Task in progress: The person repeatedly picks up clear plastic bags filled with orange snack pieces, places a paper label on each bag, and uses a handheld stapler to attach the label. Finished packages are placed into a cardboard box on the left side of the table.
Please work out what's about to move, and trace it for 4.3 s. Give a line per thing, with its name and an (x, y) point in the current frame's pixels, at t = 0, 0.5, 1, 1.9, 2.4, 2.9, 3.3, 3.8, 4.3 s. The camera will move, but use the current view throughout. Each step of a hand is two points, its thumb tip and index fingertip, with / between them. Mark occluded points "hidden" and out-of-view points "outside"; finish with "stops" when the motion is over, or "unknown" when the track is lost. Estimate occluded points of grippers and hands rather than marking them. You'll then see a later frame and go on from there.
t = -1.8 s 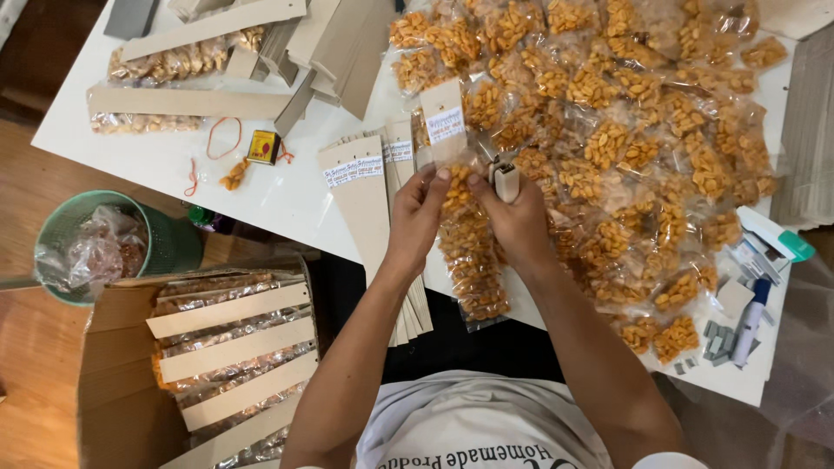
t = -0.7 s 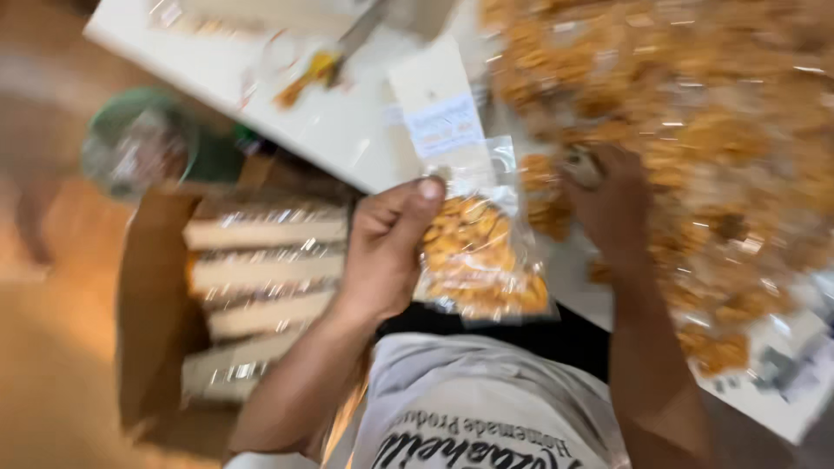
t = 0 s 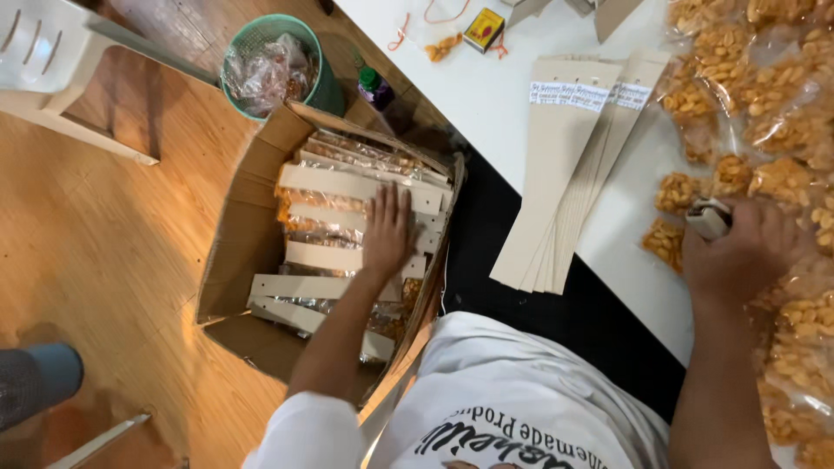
beige handheld stapler: (709, 219) outside outside outside (791, 123) outside (819, 204) (831, 235) (754, 232)
labeled cardboard strip: (558, 176) (558, 176) (558, 176) (558, 176) (558, 176) (552, 178) (564, 163) (688, 46) (810, 72)
heap of bagged orange snacks: (762, 143) (762, 143) outside outside outside outside stops
clear bag of orange snacks: hidden hidden hidden hidden hidden hidden hidden (743, 218) (688, 241)
left hand: (424, 222)/(404, 187) (411, 214)/(409, 192) (627, 209)/(630, 161) (634, 203)/(638, 165) (553, 254)/(553, 214) (526, 240)/(512, 219) (519, 228)/(501, 224) (636, 163)/(644, 144) (750, 186)/(736, 186)
right hand: (711, 214)/(724, 211) outside outside outside (826, 139)/(806, 93) outside (819, 218)/outside (798, 245)/outside (726, 224)/(759, 201)

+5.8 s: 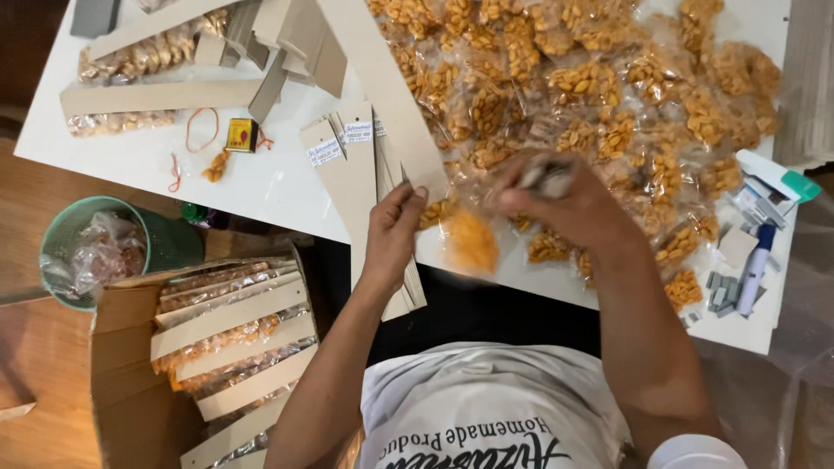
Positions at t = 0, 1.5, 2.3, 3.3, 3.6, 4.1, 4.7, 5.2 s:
beige handheld stapler: (547, 179) (480, 155) (461, 115) (455, 160) (535, 144) (571, 149) (518, 151) (501, 157)
labeled cardboard strip: (384, 85) (411, 87) (367, 95) (445, 126) (457, 133) (433, 127) (440, 126) (484, 156)
clear bag of orange snacks: (437, 211) hidden (428, 233) (473, 273) (490, 288) (480, 262) (480, 255) (497, 251)
clear bag of orange snacks: (470, 241) (442, 208) (426, 211) (470, 253) (485, 268) hidden hidden hidden
clear bag of orange snacks: hidden hidden hidden hidden (480, 244) (468, 228) hidden hidden
clear bag of orange snacks: hidden hidden hidden hidden hidden (558, 184) (476, 215) (474, 217)
left hand: (418, 191)/(429, 186) (398, 174)/(434, 181) (400, 199)/(400, 183) (435, 216)/(451, 216) (453, 226)/(470, 241) (445, 199)/(439, 194) (449, 195)/(467, 208) (474, 216)/(486, 203)
right hand: (493, 209)/(507, 199) (452, 171)/(468, 164) (454, 129)/(473, 103) (465, 115)/(432, 103) (501, 142)/(522, 127) (532, 161)/(533, 153) (488, 162)/(496, 154) (512, 113)/(482, 136)

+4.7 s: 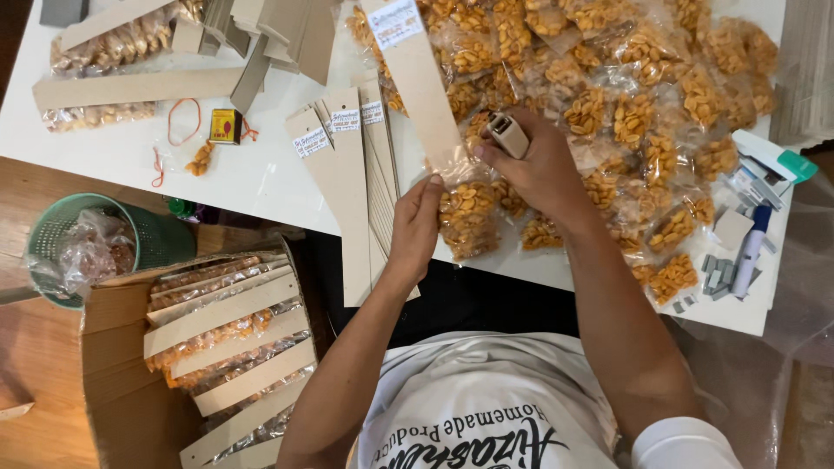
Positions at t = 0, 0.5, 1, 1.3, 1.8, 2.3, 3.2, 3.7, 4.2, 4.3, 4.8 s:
beige handheld stapler: (508, 134) (490, 141) (573, 126) (495, 142) (494, 139) (559, 124) (510, 134) (555, 161) (504, 229) (529, 191) (522, 119)
labeled cardboard strip: (427, 111) (474, 140) (436, 115) (442, 125) (482, 149) (451, 135) (492, 159) (461, 148) (473, 156) (470, 154) (502, 166)
clear bag of orange snacks: (472, 242) (488, 238) (481, 248) (486, 254) (495, 256) (492, 261) (509, 266) stops
clear bag of orange snacks: hidden hidden (493, 166) (465, 192) (482, 207) (466, 191) hidden hidden hidden hidden hidden
clear bag of orange snacks: hidden hidden hidden hidden hidden (535, 168) (498, 204) (470, 187) hidden hidden hidden
clear bag of orange snacks: hidden hidden hidden hidden hidden hidden hidden (524, 177) (475, 183) (478, 186) (503, 194)
left hand: (438, 181)/(457, 195) (464, 203)/(477, 189) (438, 167)/(438, 156) (447, 164)/(468, 172) (470, 191)/(480, 189) (442, 164)/(435, 154) (487, 187)/(475, 218) (444, 161)/(444, 151) (462, 144)/(472, 175) (456, 157)/(468, 179) (487, 183)/(477, 212)
right hand: (478, 146)/(485, 138) (500, 94)/(470, 120) (529, 120)/(554, 100) (470, 162)/(484, 154) (514, 85)/(481, 111) (525, 115)/(530, 120) (525, 78)/(490, 103) (549, 132)/(566, 139) (478, 206)/(493, 197) (501, 186)/(508, 174) (538, 60)/(511, 103)

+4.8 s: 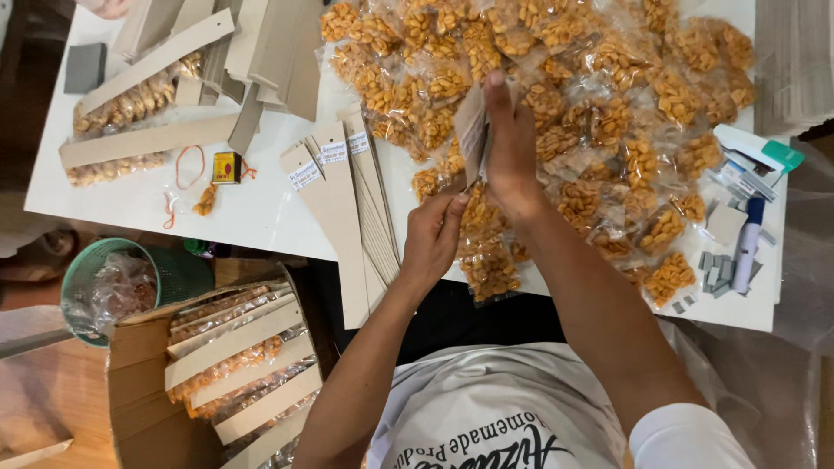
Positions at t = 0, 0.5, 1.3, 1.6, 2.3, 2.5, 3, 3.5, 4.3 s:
beige handheld stapler: (486, 137) (520, 105) (485, 181) (486, 176) (489, 172) (545, 122) (487, 106) (485, 126) (529, 82)
labeled cardboard strip: (474, 182) (458, 173) (456, 178) (456, 178) (461, 179) (466, 201) (458, 166) (474, 170) (434, 168)
clear bag of orange snacks: hidden hidden hidden hidden hidden hidden (466, 186) (478, 198) (443, 174)
left hand: (464, 199)/(458, 227) (442, 178)/(458, 170) (449, 192)/(450, 162) (454, 197)/(459, 167) (454, 196)/(460, 165) (450, 184)/(454, 152) (443, 169)/(451, 153) (465, 188)/(470, 172) (410, 158)/(414, 149)
right hand: (492, 83)/(476, 123) (506, 83)/(503, 94) (464, 174)/(480, 180) (464, 172)/(480, 180) (472, 164)/(483, 169) (575, 91)/(552, 100) (489, 70)/(470, 83) (491, 75)/(471, 119) (505, 109)/(536, 96)

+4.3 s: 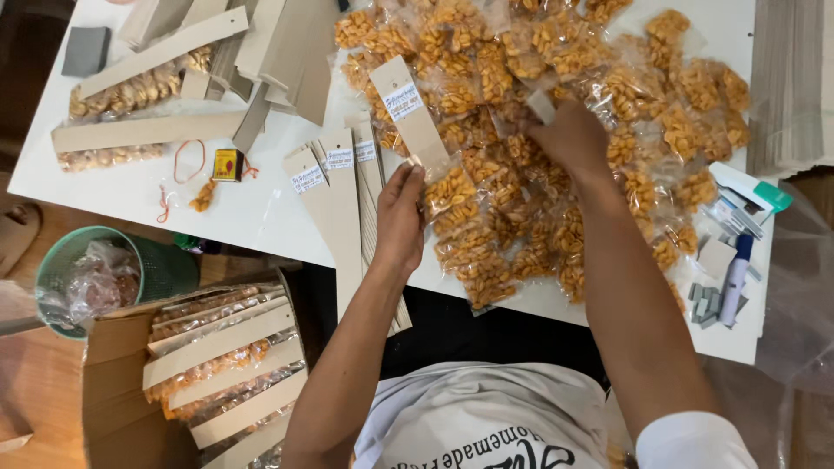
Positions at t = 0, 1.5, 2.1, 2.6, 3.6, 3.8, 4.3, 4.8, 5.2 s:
beige handheld stapler: (540, 107) (558, 74) (472, 102) (482, 121) (497, 169) (503, 153) (360, 60) outside outside
labeled cardboard strip: (443, 185) (448, 197) (457, 198) (461, 204) (238, 400) (229, 385) stops
heap of bagged orange snacks: (554, 137) (554, 137) (554, 137) (554, 137) (554, 137) (554, 137) (502, 80) (508, 45) outside
clear bag of orange snacks: hidden (525, 63) (455, 178) (463, 200) hidden hidden hidden hidden hidden
left hand: (418, 173)/(422, 164) (421, 164)/(429, 153) (430, 153)/(428, 186) (448, 191)/(460, 182) (313, 396)/(268, 374) (262, 358)/(266, 347) (398, 179)/(369, 144) (396, 178)/(364, 143) (395, 173)/(364, 140)
right hand: (514, 131)/(544, 121) (558, 61)/(565, 58) (446, 112)/(456, 106) (491, 80)/(465, 105) (491, 167)/(494, 150) (490, 147)/(505, 143) (363, 71)/(358, 44) (455, 116)/(444, 109) outside

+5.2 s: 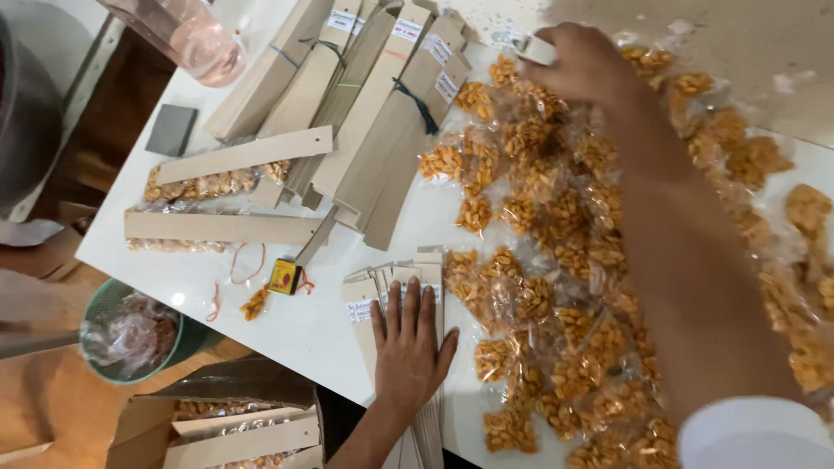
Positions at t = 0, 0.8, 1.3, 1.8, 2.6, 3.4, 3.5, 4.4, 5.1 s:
beige handheld stapler: (534, 50) (489, 226) (613, 380) (474, 468) (481, 463) (525, 454) (535, 434) (546, 379) (449, 395)
labeled cardboard strip: hidden hidden hidden (385, 358) (411, 264) (433, 282) (437, 276) (372, 256) (419, 277)
heap of bagged orange snacks: (606, 241) (629, 305) outside outside stops
clear bag of orange snacks: (509, 431) (509, 431) (509, 431) (473, 446) outside outside outside hidden hidden
clear bag of orange snacks: hidden hidden hidden hidden hidden hidden hidden (460, 411) (436, 440)
left hand: (457, 331)/(429, 288) (456, 333)/(426, 290) (442, 373)/(426, 336) outside/(339, 433) (419, 430)/(436, 415) (436, 448)/(450, 436) (431, 442)/(439, 430) (410, 393)/(423, 388) (425, 423)/(440, 397)
right hand: (511, 75)/(529, 53) (498, 240)/(481, 205) (577, 384)/(582, 361) (489, 458)/(477, 448) outside/(469, 439) (469, 462)/(485, 435) (484, 444)/(479, 417) (496, 375)/(503, 363) (468, 374)/(460, 362)

